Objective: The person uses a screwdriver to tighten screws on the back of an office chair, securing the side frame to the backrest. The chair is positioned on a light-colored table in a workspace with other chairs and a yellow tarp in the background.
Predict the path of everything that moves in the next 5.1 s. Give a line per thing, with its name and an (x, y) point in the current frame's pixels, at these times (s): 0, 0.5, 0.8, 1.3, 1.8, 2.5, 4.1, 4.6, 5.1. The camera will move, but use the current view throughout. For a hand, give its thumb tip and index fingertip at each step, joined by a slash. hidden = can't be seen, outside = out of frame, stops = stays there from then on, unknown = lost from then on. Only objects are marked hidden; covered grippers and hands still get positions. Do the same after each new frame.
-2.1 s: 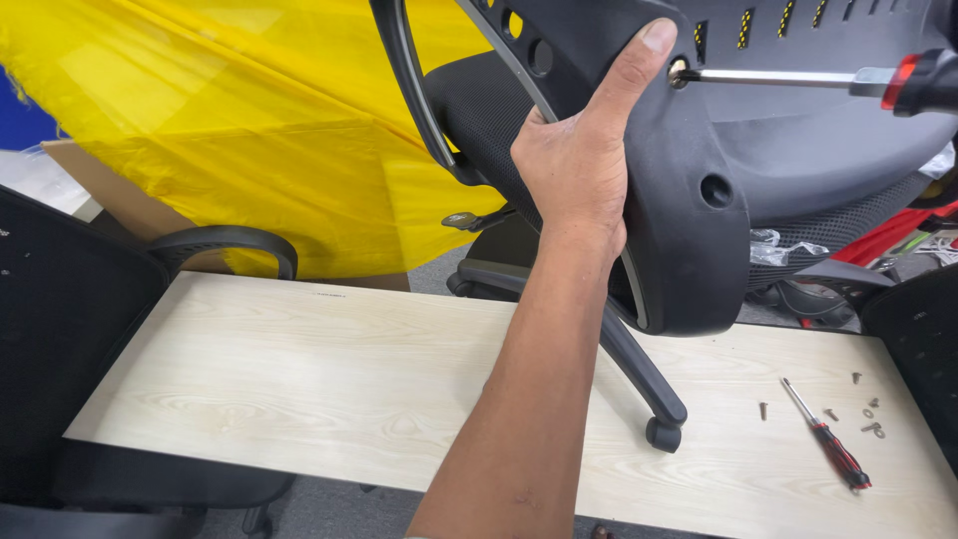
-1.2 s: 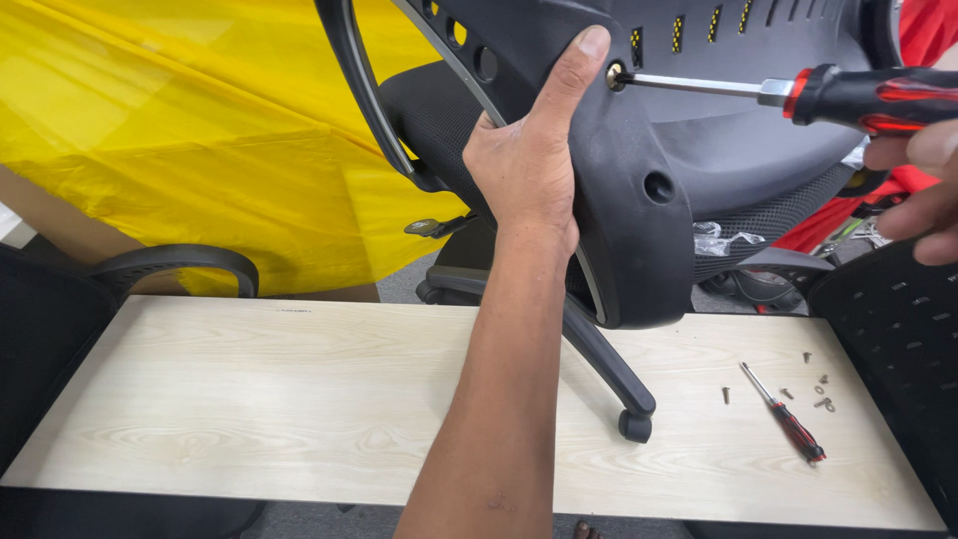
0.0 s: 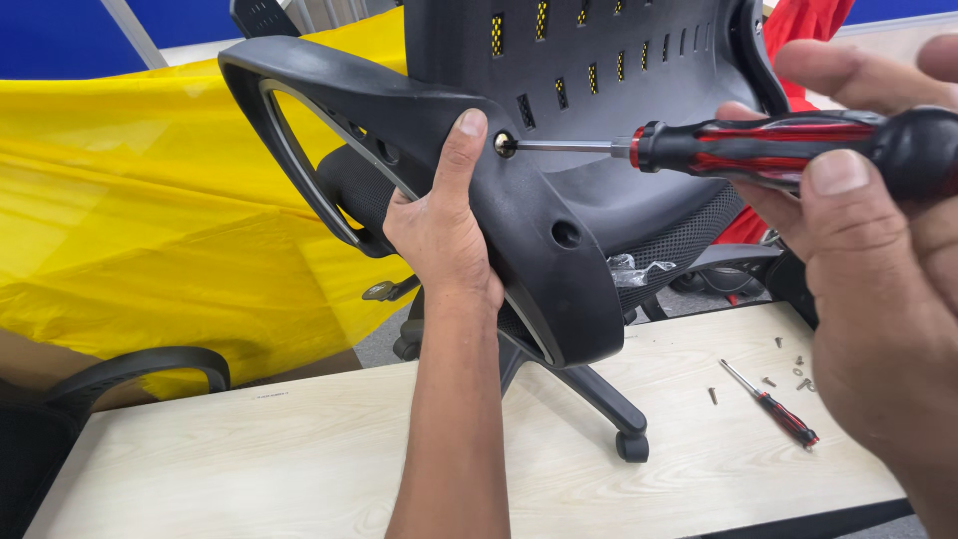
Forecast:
large red and black screwdriver: (718, 150) (724, 149) (730, 160) (726, 164) (720, 182) (694, 165) hidden hidden (675, 162)
right hand: (833, 162)/(853, 65) (811, 147)/(881, 72) (757, 182)/(850, 102) (790, 190)/(860, 125) (747, 180)/(822, 138) (718, 202)/(743, 158) unknown

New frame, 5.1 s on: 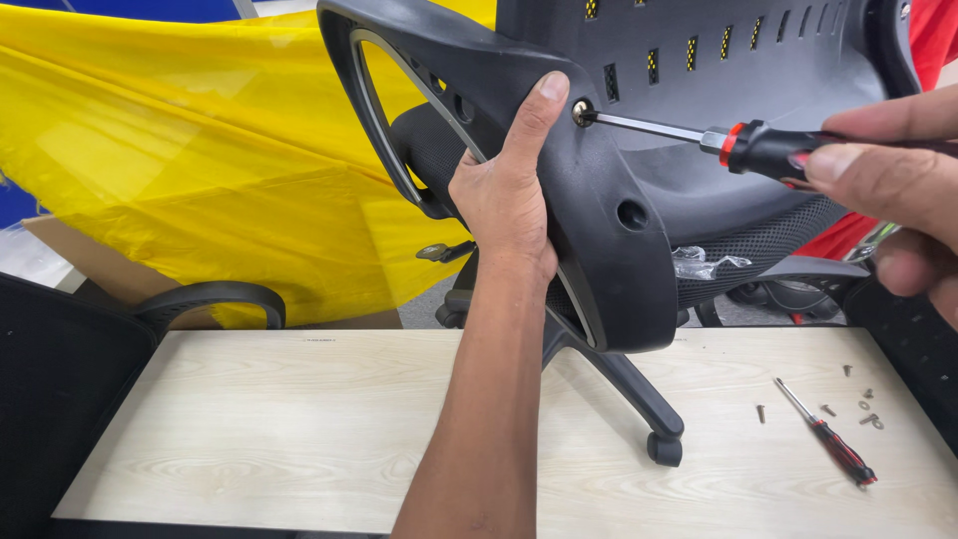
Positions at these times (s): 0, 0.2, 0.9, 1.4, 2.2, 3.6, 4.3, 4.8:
large red and black screwdriver: (766, 151) (768, 148) (741, 184) (765, 173) (732, 183) (749, 199) (733, 209) (717, 209)
shiny metal screw: (584, 114) (587, 113) (571, 112) (577, 110) (571, 110) (571, 112) (567, 102) (563, 105)
left hand: (558, 94)/(533, 95) (559, 93)/(538, 94) (549, 97)/(540, 93) (550, 94)/(537, 95) (547, 100)/(534, 103) (534, 99)/(541, 107) (534, 90)/(539, 104) (530, 92)/(539, 99)
right hand: (829, 161)/(839, 161) (800, 166)/(820, 137) (771, 198)/(759, 200) (773, 220)/(770, 168) (733, 217)/(749, 204) (716, 143)/(684, 171) (741, 160)/(721, 192) (718, 264)/(720, 196)

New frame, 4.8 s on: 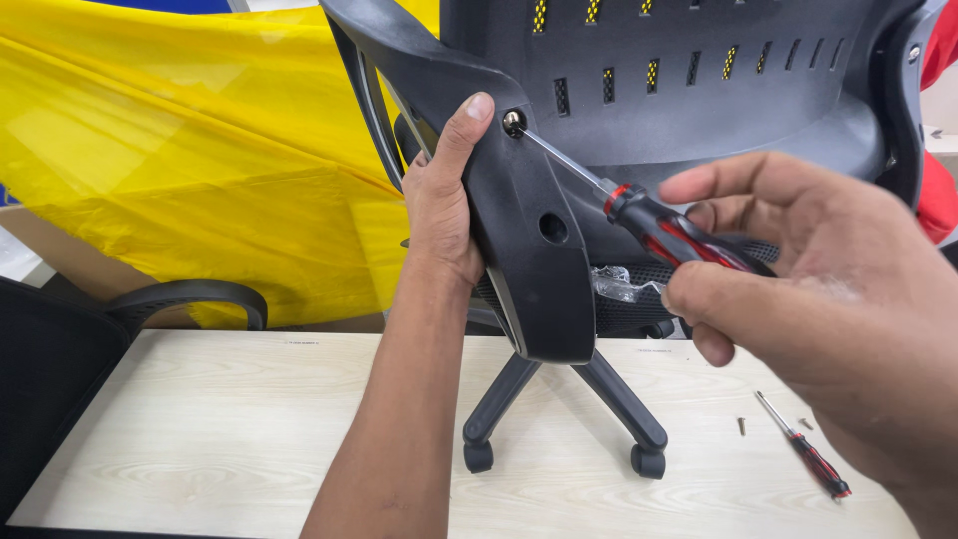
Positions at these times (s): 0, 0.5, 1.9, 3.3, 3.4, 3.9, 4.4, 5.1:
large red and black screwdriver: (665, 232) (715, 181) (694, 207) (684, 238) (686, 241) (713, 211) (699, 237) (661, 233)
shiny metal screw: (513, 123) (527, 123) (522, 120) (525, 127) (528, 127) (535, 128) (526, 129) (510, 138)
right hand: (662, 288)/(670, 218) (689, 197)/(695, 140) (717, 253)/(772, 210) (725, 229)/(727, 270) (728, 221)/(714, 276) (728, 207)/(699, 278) (717, 195)/(702, 262) (695, 201)/(618, 230)

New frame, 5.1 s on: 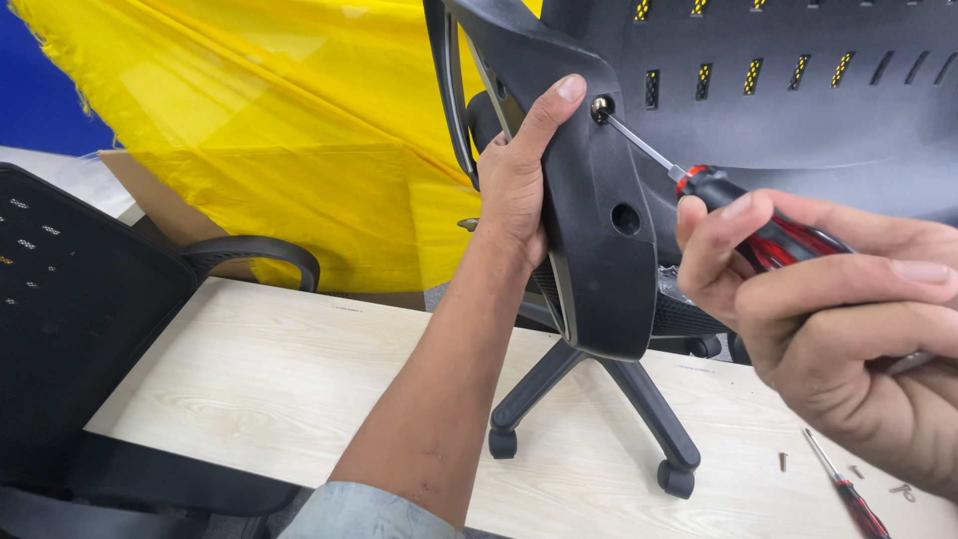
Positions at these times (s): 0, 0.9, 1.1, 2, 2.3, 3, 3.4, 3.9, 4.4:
large red and black screwdriver: (748, 222) (754, 198) (737, 211) (795, 192) (805, 155) (776, 200) (781, 188) (805, 184) (787, 208)
black office chair with slotted back: (657, 183) (662, 182) (660, 179) (662, 179) (664, 177) (668, 181) (673, 178) stops
shiny metal screw: (600, 109) (606, 107) (603, 102) (611, 101) (612, 101) (612, 106) (615, 106) (635, 102) (616, 102)
right hand: (793, 190)/(700, 215) (752, 226)/(733, 176) (764, 210)/(756, 176) (794, 209)/(768, 222) (808, 161)/(850, 202) (831, 191)/(837, 167) (794, 218)/(797, 158) (784, 221)/(760, 152) (820, 182)/(785, 197)

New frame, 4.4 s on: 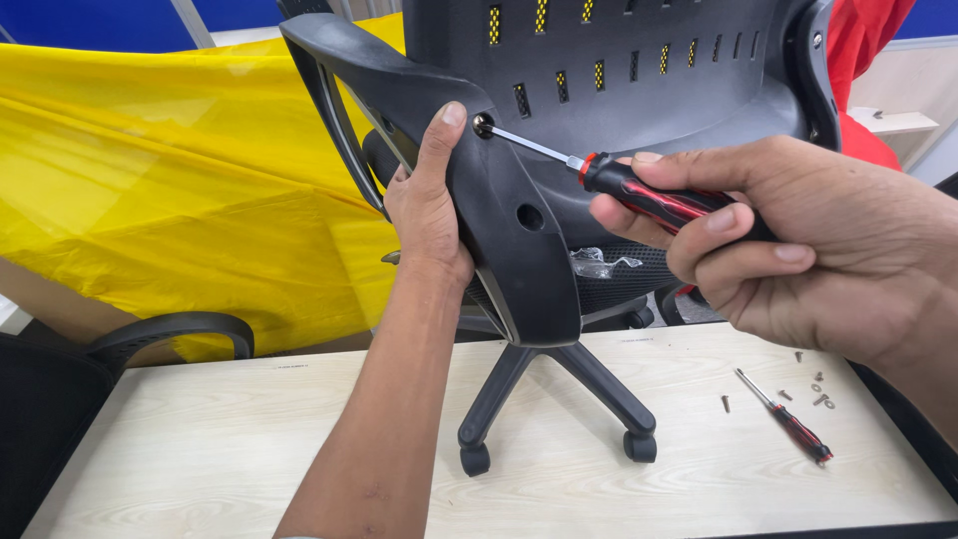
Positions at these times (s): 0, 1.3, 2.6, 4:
left hand: (455, 114)/(459, 123) (456, 121)/(471, 127) stops
right hand: (656, 166)/(639, 182) (660, 156)/(644, 215) (629, 143)/(594, 178) (620, 238)/(600, 172)

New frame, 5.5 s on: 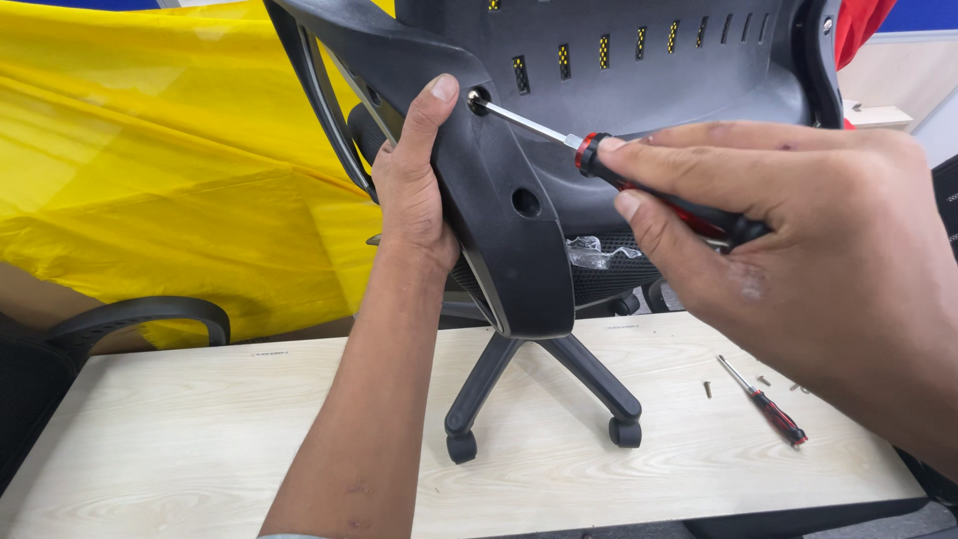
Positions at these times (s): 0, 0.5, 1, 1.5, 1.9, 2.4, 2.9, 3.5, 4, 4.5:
large red and black screwdriver: (636, 174) (625, 158) (658, 176) (666, 162) (656, 154) (646, 150) (655, 130) (651, 131) (651, 134) (653, 141)
left hand: (447, 88)/(465, 97) (447, 87)/(463, 99) (449, 87)/(462, 101) (444, 91)/(462, 103) (445, 90)/(445, 103) (437, 82)/(439, 95) (439, 83)/(440, 94) (441, 87)/(439, 100) stops
right hand: (638, 199)/(626, 143) (635, 180)/(628, 141) (700, 117)/(665, 160) (741, 194)/(657, 147) (685, 164)/(756, 129) (702, 201)/(746, 132) (703, 151)/(756, 117) (730, 132)/(792, 109) (694, 150)/(734, 134) (682, 179)/(747, 124)

